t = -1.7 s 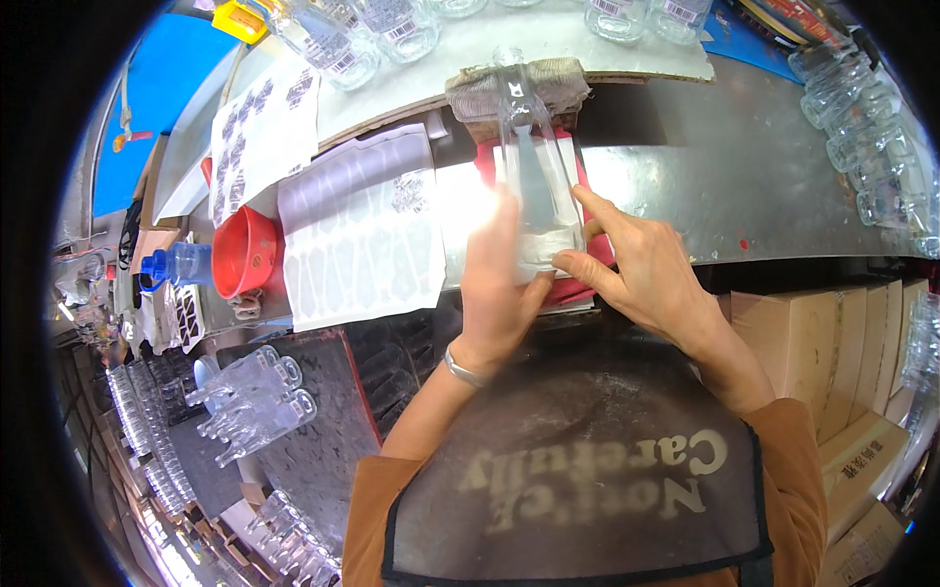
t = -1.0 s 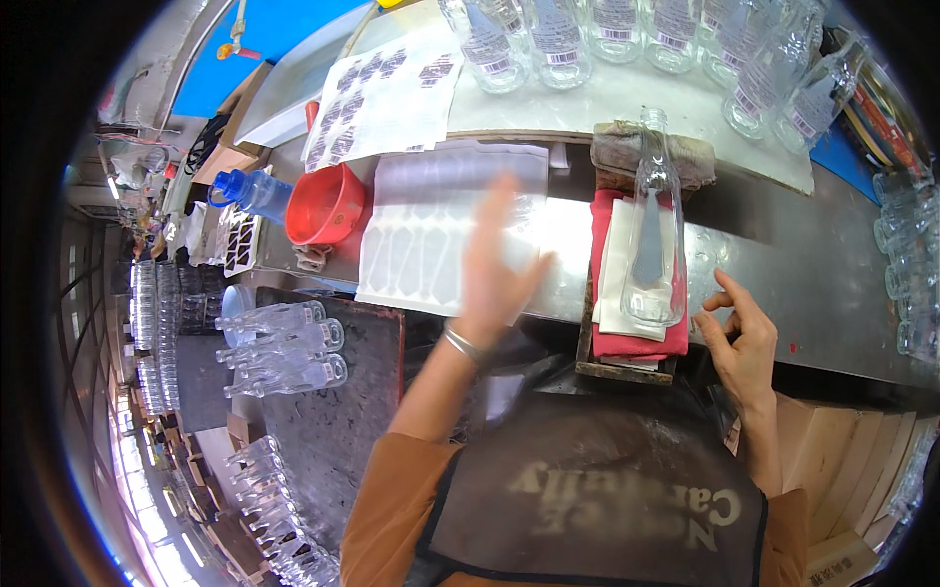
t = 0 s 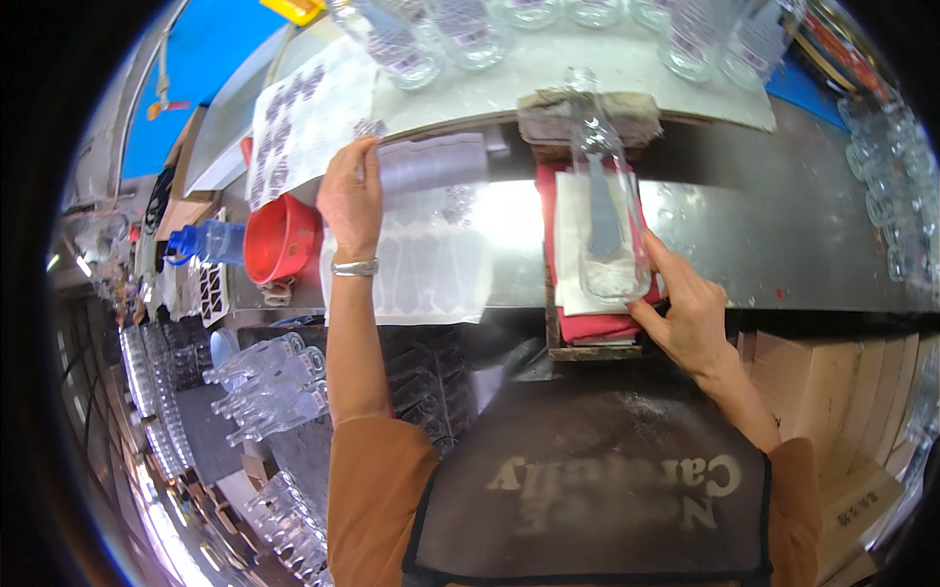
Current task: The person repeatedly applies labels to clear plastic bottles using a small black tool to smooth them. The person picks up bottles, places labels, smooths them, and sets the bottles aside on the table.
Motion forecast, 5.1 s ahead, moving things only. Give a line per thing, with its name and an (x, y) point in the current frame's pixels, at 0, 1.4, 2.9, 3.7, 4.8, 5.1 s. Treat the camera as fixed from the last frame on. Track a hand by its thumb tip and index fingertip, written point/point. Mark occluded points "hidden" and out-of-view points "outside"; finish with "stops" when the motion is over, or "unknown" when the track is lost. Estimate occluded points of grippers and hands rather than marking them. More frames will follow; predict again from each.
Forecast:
clear bottle: (607, 198) (597, 204) (593, 202) (602, 201) (605, 202) (587, 189)
clear barcode label: (369, 131) (608, 217) (608, 214) (617, 224) stops
black scraper card: hidden (666, 283) (665, 282) (662, 149) (594, 200) (607, 230)
left hand: (374, 148)/(373, 139) (595, 242)/(597, 181) (597, 246)/(594, 179) (603, 250)/(586, 173) (609, 303)/(534, 203) (589, 304)/(540, 206)
right hand: (634, 299)/(647, 230) (620, 217)/(620, 188) (620, 219)/(616, 188) (668, 160)/(649, 121) (619, 223)/(607, 202) (635, 240)/(630, 222)

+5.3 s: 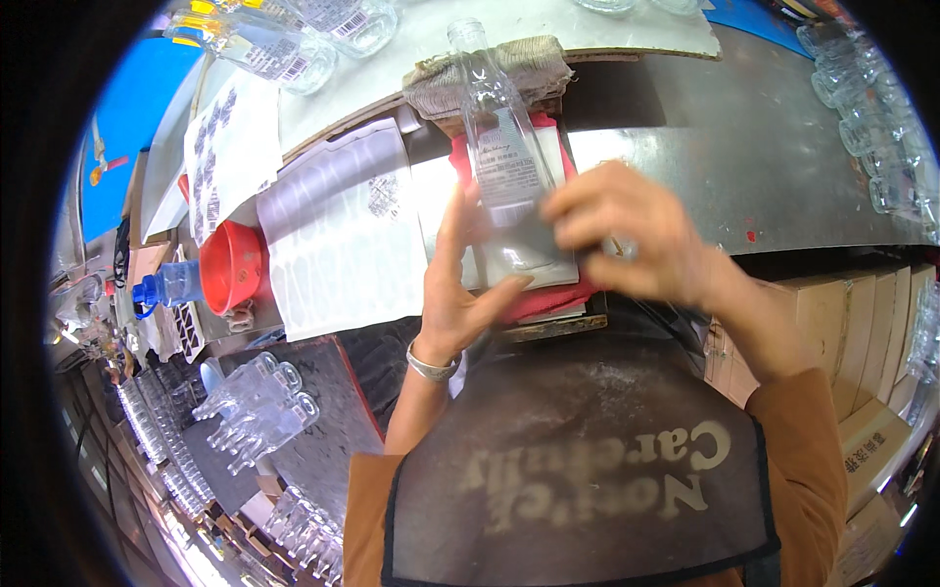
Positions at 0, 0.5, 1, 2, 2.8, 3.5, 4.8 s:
clear bottle: (505, 154) (529, 160) (517, 159) (586, 38) outside outside outside
clear barcode label: (508, 169) (508, 169) (508, 169) (507, 136) hidden hidden hidden
black scraper card: (566, 242) (547, 210) (526, 178) (714, 131) outside (872, 143) (900, 165)
clear bottle: hidden hidden hidden hidden hidden (866, 122) (475, 191)
pair of clear bottles: hidden hidden hidden hidden hidden (909, 184) (874, 163)
left hand: (522, 276)/(455, 185) (553, 267)/(445, 176) (543, 275)/(440, 181) (481, 228)/(440, 141) (488, 198)/(470, 142) (603, 197)/(596, 133) (503, 200)/(453, 133)
right hand: (585, 232)/(573, 219) (503, 144)/(487, 122) (562, 182)/(548, 160) outside unknown

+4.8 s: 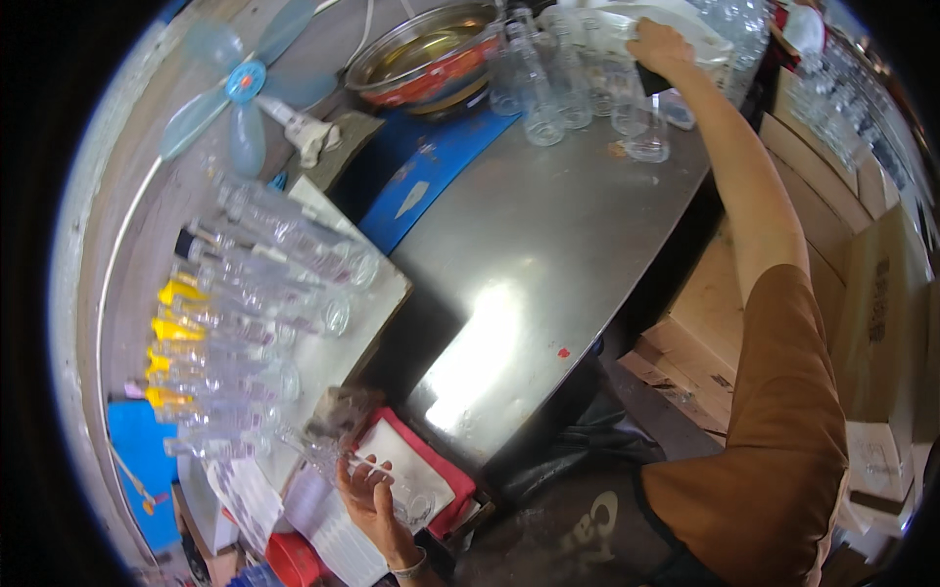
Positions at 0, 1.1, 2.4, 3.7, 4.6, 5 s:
black scraper card: (652, 81) (467, 335) (511, 344) hidden hidden hidden
clear bottle: (374, 477) (380, 440) (400, 427) (377, 443) (356, 460) (356, 460)
pair of clear bottles: (639, 114) (401, 381) (383, 399) stops
left hand: (380, 481)/(341, 455) (422, 497)/(346, 465) (403, 540)/(379, 533) (331, 568)/(328, 557) (367, 502)/(338, 497) (360, 524)/(331, 515)
right hand: (635, 42)/(643, 29) (384, 314)/(383, 296) (440, 299)/(408, 260) (415, 485)/(394, 475) (413, 479)/(392, 468) (368, 526)/(348, 526)

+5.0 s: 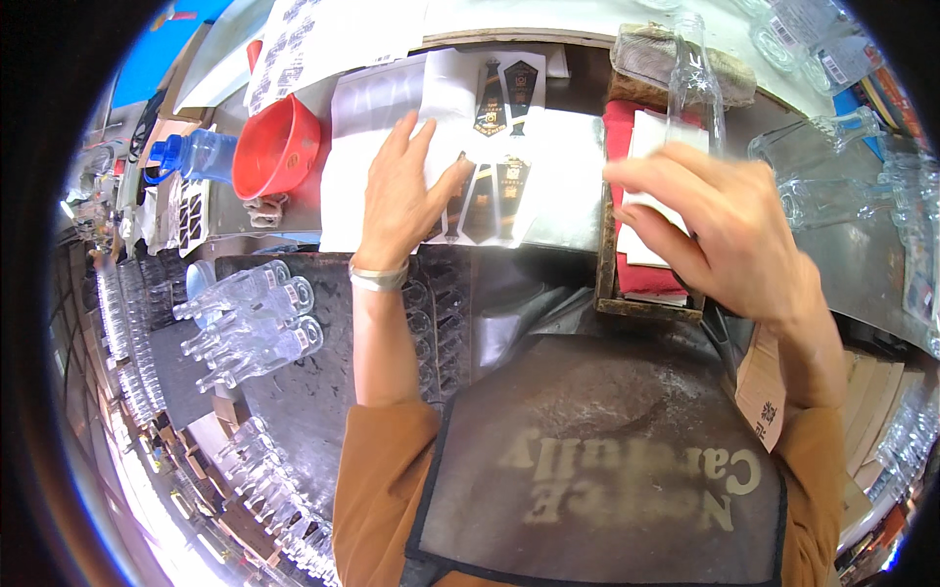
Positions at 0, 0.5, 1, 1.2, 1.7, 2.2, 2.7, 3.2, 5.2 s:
black scraper card: hidden (550, 161) (570, 151) (577, 165) (561, 174) (545, 183) (576, 168) (546, 170) (932, 333)
translucent white cover sheet: (385, 147) (372, 165) (348, 142) (357, 131) (364, 109) (386, 114) (340, 96) (317, 82) hidden
black and gold tie-shaped label: (520, 88) (520, 88) (520, 88) (520, 88) (520, 88) (520, 88) hidden hidden (564, 70)
left hand: (467, 170)/(430, 128) (405, 234)/(387, 209) (363, 155)/(354, 143) (354, 112)/(348, 99) (373, 64)/(365, 59) (401, 68)/(393, 59) (316, 64)/(306, 60) (259, 32)/(247, 35) (537, 83)/(532, 48)
right hand: (638, 202)/(618, 169) (502, 119)/(484, 111) (515, 118)/(498, 106) (520, 129)/(500, 118) (478, 144)/(439, 117) (478, 145)/(453, 122) (506, 117)/(492, 103) (476, 124)/(467, 101) unknown

